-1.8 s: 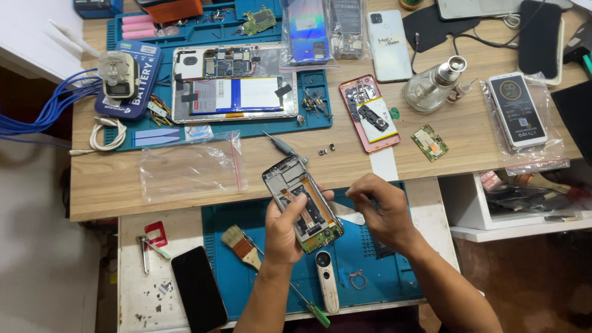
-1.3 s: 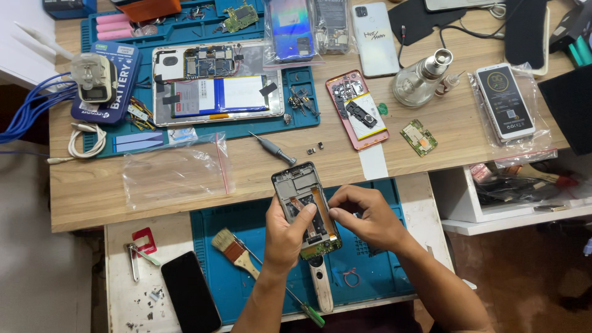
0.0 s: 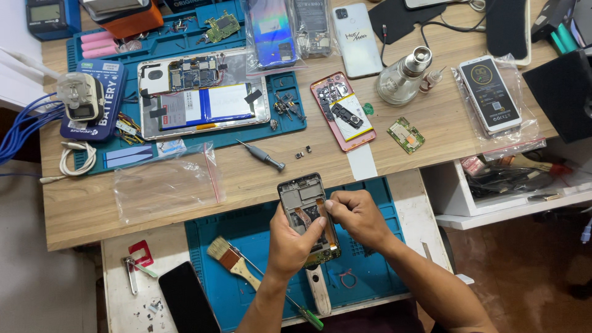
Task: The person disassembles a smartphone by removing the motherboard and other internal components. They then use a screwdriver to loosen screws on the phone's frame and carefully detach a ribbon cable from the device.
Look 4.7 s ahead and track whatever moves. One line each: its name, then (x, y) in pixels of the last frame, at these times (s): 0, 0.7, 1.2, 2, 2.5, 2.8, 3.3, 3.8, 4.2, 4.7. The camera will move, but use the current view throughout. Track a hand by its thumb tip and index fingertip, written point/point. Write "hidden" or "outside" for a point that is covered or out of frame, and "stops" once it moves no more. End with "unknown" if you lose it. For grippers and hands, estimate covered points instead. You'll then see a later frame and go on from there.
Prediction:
left hand: (324, 218)/(313, 198) (326, 220)/(318, 202) (326, 219)/(318, 204) (328, 221)/(322, 205) (329, 221)/(324, 205) (329, 221)/(323, 203) (324, 218)/(314, 198) stops
right hand: (327, 203)/(340, 221) (332, 195)/(345, 224) (332, 200)/(334, 211) (332, 200)/(337, 213) (335, 201)/(336, 211) (334, 201)/(340, 214) (337, 198)/(328, 197) stops

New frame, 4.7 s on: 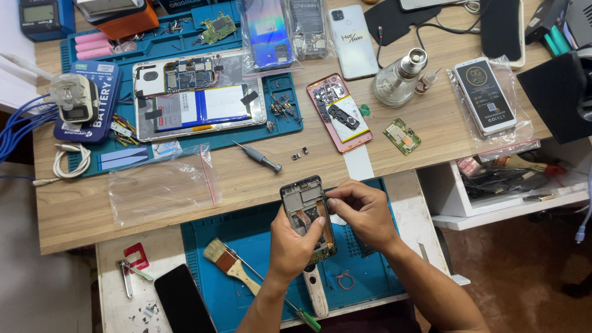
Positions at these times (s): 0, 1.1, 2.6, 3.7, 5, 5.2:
opened smartphone frame with orange ribbon cables: (308, 219) (309, 210) (278, 208) (273, 201) stops
small thin metal pry blade: (326, 191) (323, 197) (310, 206) (320, 206) stops
left hand: (323, 217)/(314, 200) (322, 215)/(310, 199) (295, 206)/(273, 189) (275, 205)/(256, 184) (284, 208)/(256, 187) (285, 206)/(256, 186)
right hand: (330, 202)/(327, 197) (328, 203)/(324, 199) (312, 213)/(307, 213) (331, 204)/(321, 203) (324, 207)/(320, 212) (325, 206)/(320, 211)

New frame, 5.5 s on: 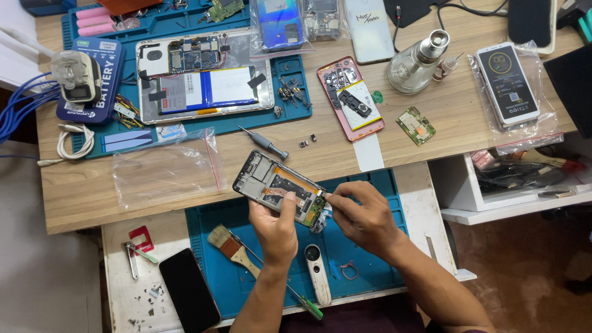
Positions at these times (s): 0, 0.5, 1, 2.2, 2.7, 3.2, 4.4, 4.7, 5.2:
opened smartphone frame with orange ribbon cables: (279, 188) (277, 188) (278, 188) (280, 188) (280, 188) (278, 189) (312, 226) (324, 246) (324, 237)
small thin metal pry blade: (324, 194) (322, 195) (323, 198) (325, 200) (326, 202) (324, 200) hidden hidden (350, 196)
left hand: (294, 195)/(266, 174) (292, 193)/(263, 172) (290, 195)/(261, 173) (293, 198)/(268, 175) (293, 198)/(266, 173) (295, 200)/(268, 174) (238, 195)/(307, 200) (320, 226)/(356, 221) (317, 216)/(349, 209)
right hand: (334, 196)/(329, 202) (335, 198)/(326, 202) (334, 203)/(324, 203) (333, 199)/(330, 208) (332, 201)/(331, 213) (327, 201)/(329, 214) (359, 216)/(358, 215) (362, 225)/(364, 228) (359, 199)/(356, 199)

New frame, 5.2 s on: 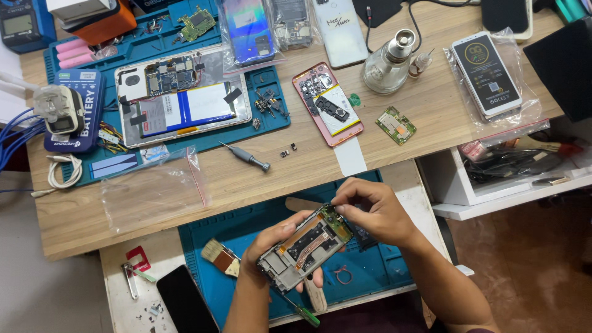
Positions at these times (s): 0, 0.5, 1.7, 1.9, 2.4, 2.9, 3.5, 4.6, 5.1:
small thin metal pry blade: (328, 204) (327, 209) (330, 216) (330, 216) (332, 218) (334, 216) (328, 214) (333, 218) (330, 208)
left hand: (295, 228)/(330, 217) (300, 227)/(333, 219) (302, 238)/(331, 224) (305, 234)/(334, 230) (306, 235)/(333, 227) (304, 249)/(325, 224) (304, 230)/(333, 227) (308, 233)/(332, 232) (302, 228)/(330, 227)
right hand: (337, 207)/(335, 207) (336, 207)/(332, 210) (339, 212)/(335, 214) (338, 212)/(334, 215) (339, 215)/(335, 217) (342, 213)/(337, 216) (337, 213)/(334, 217) (347, 216)/(340, 220) (340, 207)/(336, 208)

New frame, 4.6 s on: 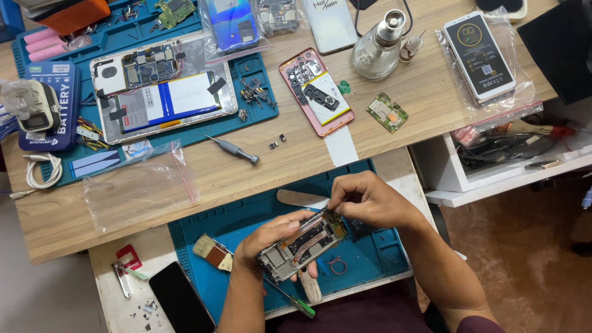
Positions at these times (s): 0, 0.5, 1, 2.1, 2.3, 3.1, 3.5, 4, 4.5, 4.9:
opened smartphone frame with orange ribbon cables: (302, 245) (297, 241) (286, 226) (284, 220) (288, 221) (298, 231) (302, 236) stops
small thin metal pry blade: (326, 209) (322, 199) (331, 178) (292, 185) (304, 180) (311, 202) (315, 210) (316, 208) (320, 214) (318, 208)
left hand: (300, 225)/(325, 223) (293, 221)/(323, 219) (270, 212)/(303, 192) (269, 212)/(272, 170) (274, 215)/(280, 171) (281, 230)/(307, 200) (287, 237)/(313, 210) (287, 235)/(313, 207) (290, 236)/(319, 211) (291, 234)/(317, 207)
right hand: (339, 207)/(332, 211) (332, 198)/(328, 199) (339, 179)/(337, 177) (300, 186)/(296, 185) (309, 181)/(305, 178) (321, 203)/(316, 205) (328, 207)/(320, 213) (327, 206)/(321, 212) (327, 210)/(323, 214) (328, 204)/(322, 209)

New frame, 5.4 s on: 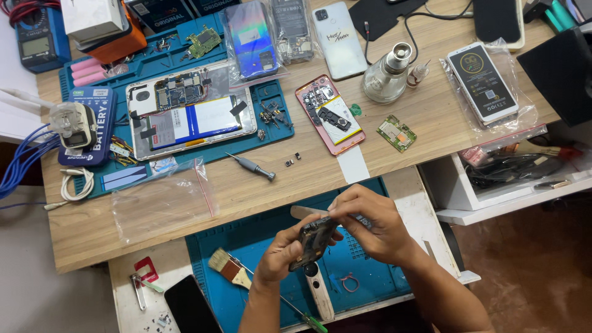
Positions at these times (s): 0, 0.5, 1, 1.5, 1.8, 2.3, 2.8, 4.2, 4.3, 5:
small thin metal pry blade: hidden hidden hidden (322, 195) (322, 196) (320, 197) hidden (318, 174) stops
left hand: (302, 245)/(324, 215) (284, 226)/(307, 194) (281, 222)/(303, 191) (276, 217)/(301, 188) (277, 216)/(299, 187) (283, 218)/(301, 189) (280, 210)/(319, 203) (287, 215)/(309, 204) (286, 215)/(311, 197) (300, 220)/(325, 217)
right hand: (337, 218)/(331, 215) (323, 217)/(321, 214) (317, 220)/(318, 213) (333, 199)/(329, 200) (331, 200)/(326, 199) (327, 202)/(322, 200) (325, 201)/(318, 196) (298, 222)/(296, 215) (300, 225)/(295, 217) (310, 213)/(310, 207)

